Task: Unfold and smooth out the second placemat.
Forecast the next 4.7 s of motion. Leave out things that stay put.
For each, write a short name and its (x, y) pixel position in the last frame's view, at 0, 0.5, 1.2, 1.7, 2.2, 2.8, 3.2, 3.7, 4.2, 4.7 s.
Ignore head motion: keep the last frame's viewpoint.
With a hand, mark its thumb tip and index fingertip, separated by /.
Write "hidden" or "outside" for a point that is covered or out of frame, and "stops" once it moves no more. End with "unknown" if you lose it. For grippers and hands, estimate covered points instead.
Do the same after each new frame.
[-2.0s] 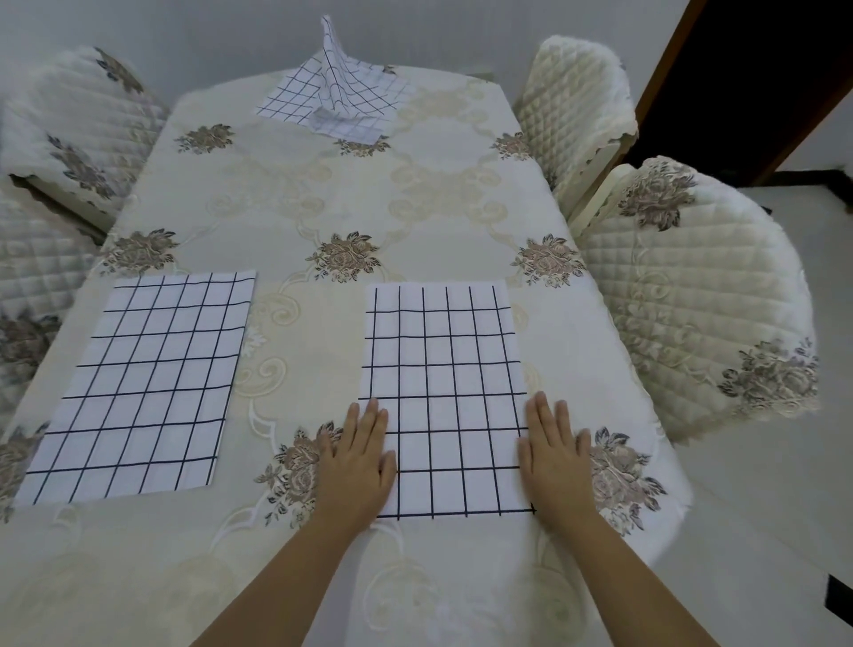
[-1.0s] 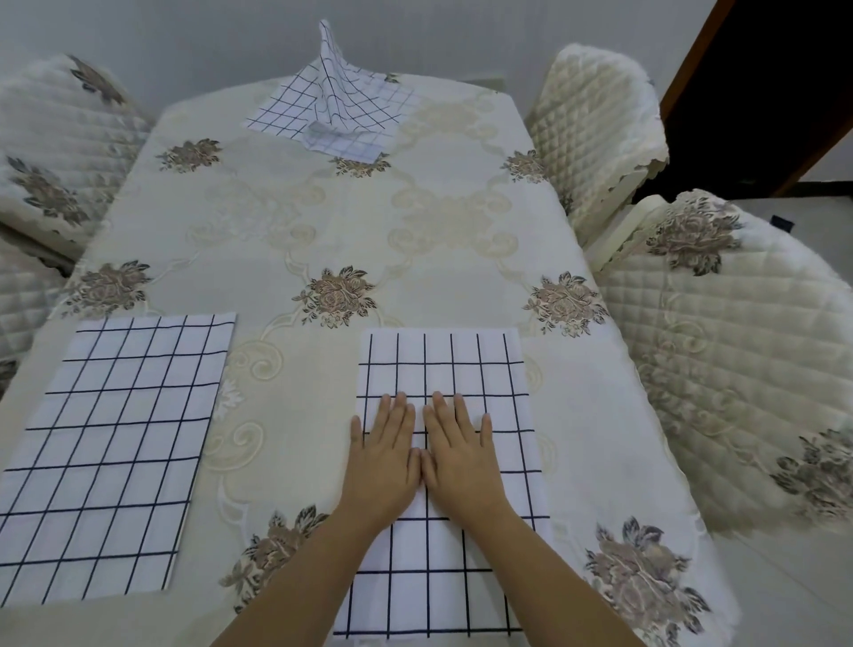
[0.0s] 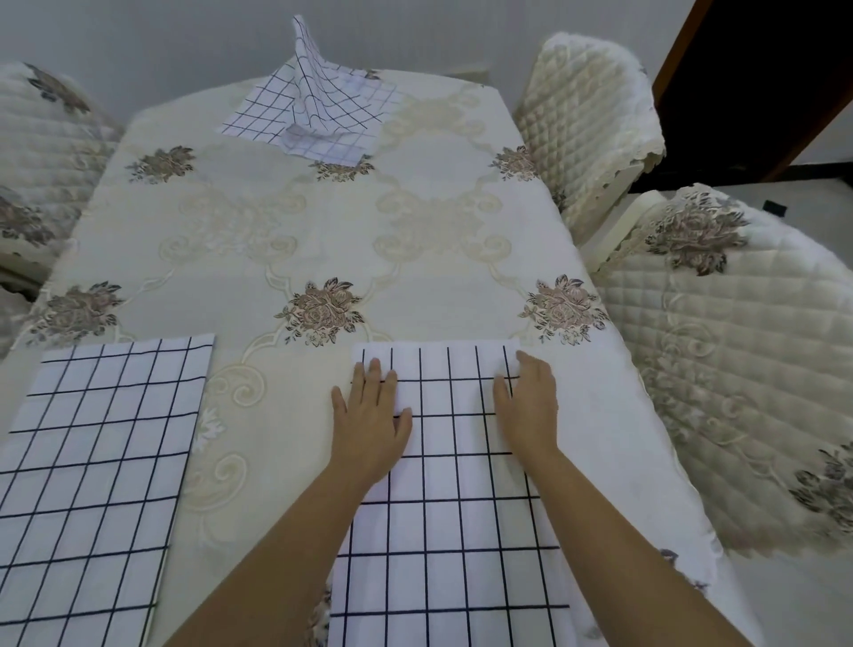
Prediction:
left hand: (405, 410)/(388, 385) (413, 408)/(395, 384) (416, 399)/(398, 365) (415, 407)/(398, 380) (396, 386)/(400, 369) (401, 388)/(391, 367) (402, 403)/(386, 360) (423, 467)/(416, 447) (356, 501)/(344, 447) (409, 563)/(405, 512)
right hand: (500, 377)/(518, 353) (501, 341)/(505, 361) (505, 340)/(519, 362) (510, 340)/(506, 352) (420, 379)/(424, 356) (458, 379)/(463, 362) (502, 385)/(511, 349) (459, 450)/(459, 427) (553, 451)/(560, 415) (492, 555)/(497, 506)

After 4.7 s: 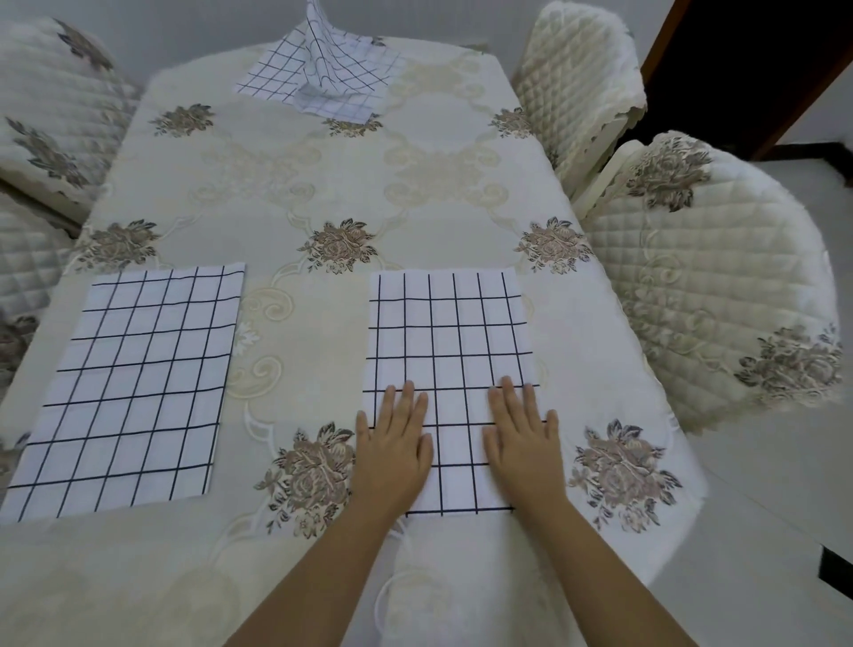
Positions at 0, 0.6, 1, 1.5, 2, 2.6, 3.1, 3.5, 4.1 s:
white grid-patterned placemat: (450, 380) (450, 380) (450, 380) (450, 380) (448, 381) (449, 378) (542, 317) (530, 327) (489, 363)
left hand: (421, 436)/(416, 404) (404, 453)/(402, 415) (366, 484)/(361, 441) (341, 517)/(329, 482) (453, 453)/(442, 426) (540, 384)/(525, 397) (581, 273)/(579, 276) (458, 331)/(468, 334) (413, 380)/(414, 383)
right hand: (490, 429)/(493, 399) (508, 455)/(515, 421) (532, 455)/(529, 425) (544, 519)/(543, 482) (531, 444)/(548, 443) (535, 425)/(556, 429) (587, 310)/(582, 290) (523, 330)/(522, 304) (508, 390)/(503, 369)

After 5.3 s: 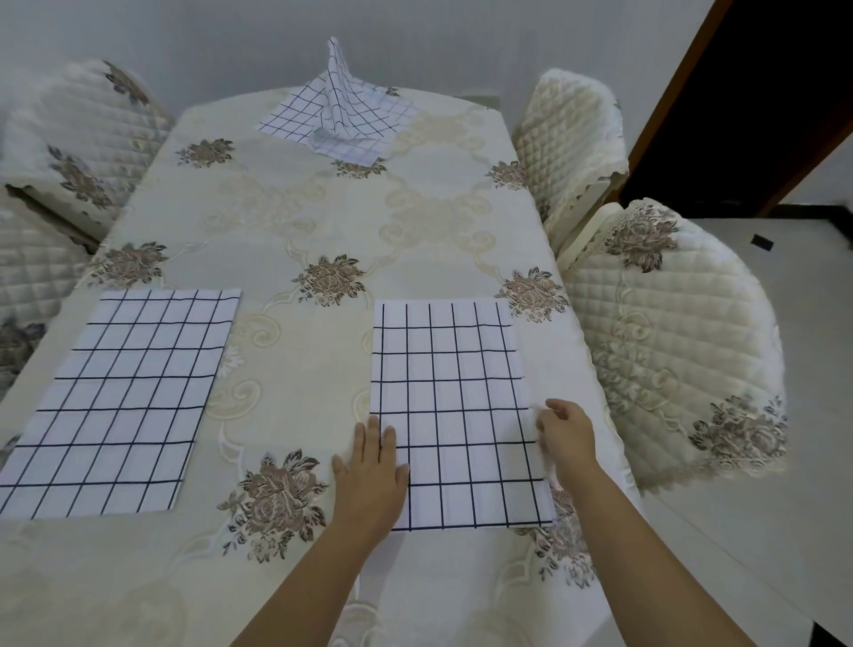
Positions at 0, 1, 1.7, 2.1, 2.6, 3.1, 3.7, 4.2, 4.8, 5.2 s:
left hand: (403, 457)/(389, 421) (418, 471)/(392, 419) (419, 484)/(390, 479) (437, 449)/(423, 404) (503, 450)/(491, 414) (497, 456)/(486, 424) (498, 450)/(488, 419) (492, 450)/(487, 413) (443, 393)/(413, 364) (409, 366)/(377, 331)
right hand: (542, 413)/(539, 402) (519, 423)/(541, 432) (522, 426)/(543, 433) (523, 424)/(536, 435) (526, 419)/(536, 429) (531, 416)/(532, 432) (540, 413)/(538, 416) (480, 414)/(486, 378) (497, 397)/(506, 370) (508, 381)/(515, 359)

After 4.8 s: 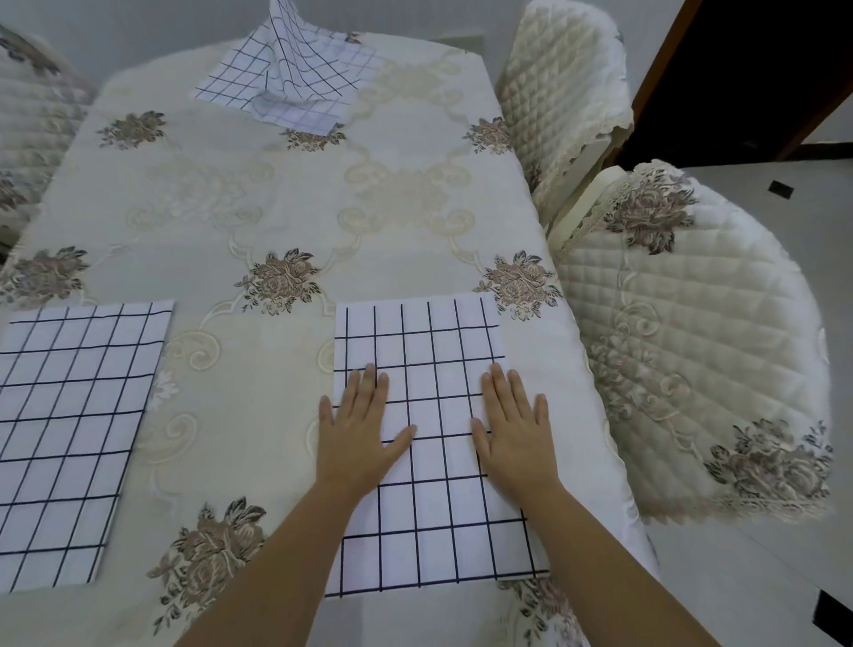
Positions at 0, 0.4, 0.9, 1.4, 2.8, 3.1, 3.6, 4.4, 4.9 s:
left hand: (412, 418)/(379, 379) (369, 389)/(334, 343) (369, 388)/(334, 351) (354, 388)/(335, 354) (356, 387)/(334, 357) (355, 390)/(332, 353) (356, 463)/(328, 432) (371, 598)/(321, 498) (365, 559)/(314, 485)
right hand: (477, 417)/(488, 380) (490, 396)/(498, 365) (389, 378)/(393, 358) (441, 329)/(448, 295) (373, 374)/(381, 339) (386, 393)/(392, 357) (417, 421)/(425, 371) (500, 590)/(533, 472) (502, 549)/(534, 497)

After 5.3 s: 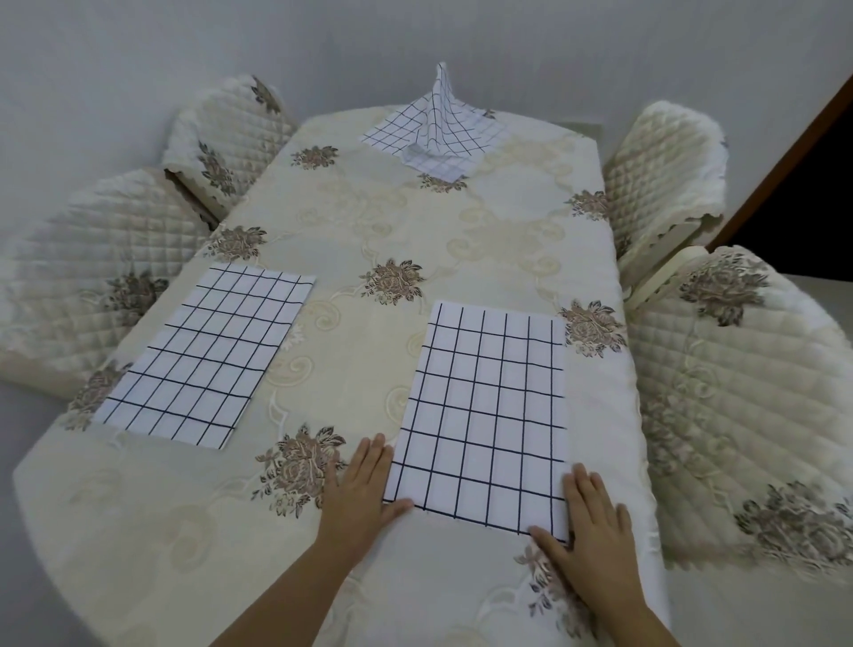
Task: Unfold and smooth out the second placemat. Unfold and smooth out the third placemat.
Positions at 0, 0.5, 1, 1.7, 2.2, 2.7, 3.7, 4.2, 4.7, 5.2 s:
left hand: (409, 482)/(382, 454) (372, 470)/(374, 446) (269, 546)/(283, 553) (317, 541)/(338, 555) outside outside outside outside (744, 45)/(754, 36) (638, 18)/(646, 6)
right hand: (534, 511)/(564, 502) (523, 500)/(521, 490) (351, 577)/(333, 571) (439, 593)/(412, 581) outside outside outside outside (760, 35)/(761, 30) (646, 2)/outside

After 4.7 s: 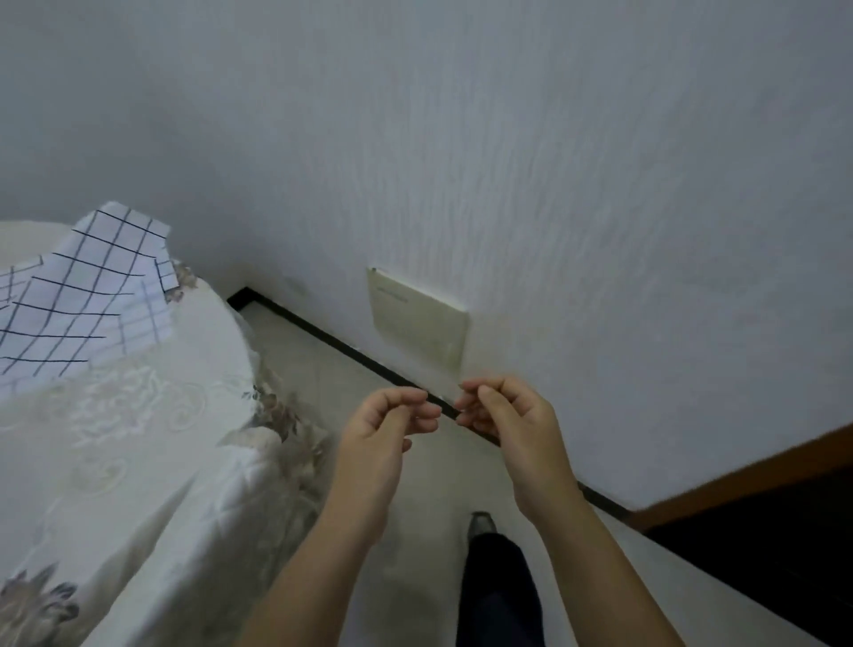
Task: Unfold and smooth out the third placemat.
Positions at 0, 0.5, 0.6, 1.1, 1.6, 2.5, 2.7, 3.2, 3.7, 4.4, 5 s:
white grid-patterned placemat: (87, 296) (87, 296) (87, 296) (87, 296) (74, 313) (97, 371) (106, 399) (138, 459) (139, 469) (115, 453) (115, 451)
left hand: (409, 411)/(431, 401) (351, 231)/(365, 215) (315, 230)/(326, 213) (148, 206)/(149, 191) (105, 295)/(95, 308) (131, 348)/(141, 350) (146, 362)/(156, 356) (206, 371)/(210, 404) (230, 411)/(224, 391) (200, 380)/(203, 366) (196, 388)/(206, 373)
right hand: (479, 390)/(457, 390) (392, 203)/(383, 200) (355, 202)/(346, 199) (175, 163)/(166, 159) (50, 203)/(39, 209) (34, 291)/(38, 275) (10, 308)/(11, 284) (26, 380)/(50, 366) (102, 373)/(88, 375) (107, 345)/(115, 331) (106, 342)/(110, 329)

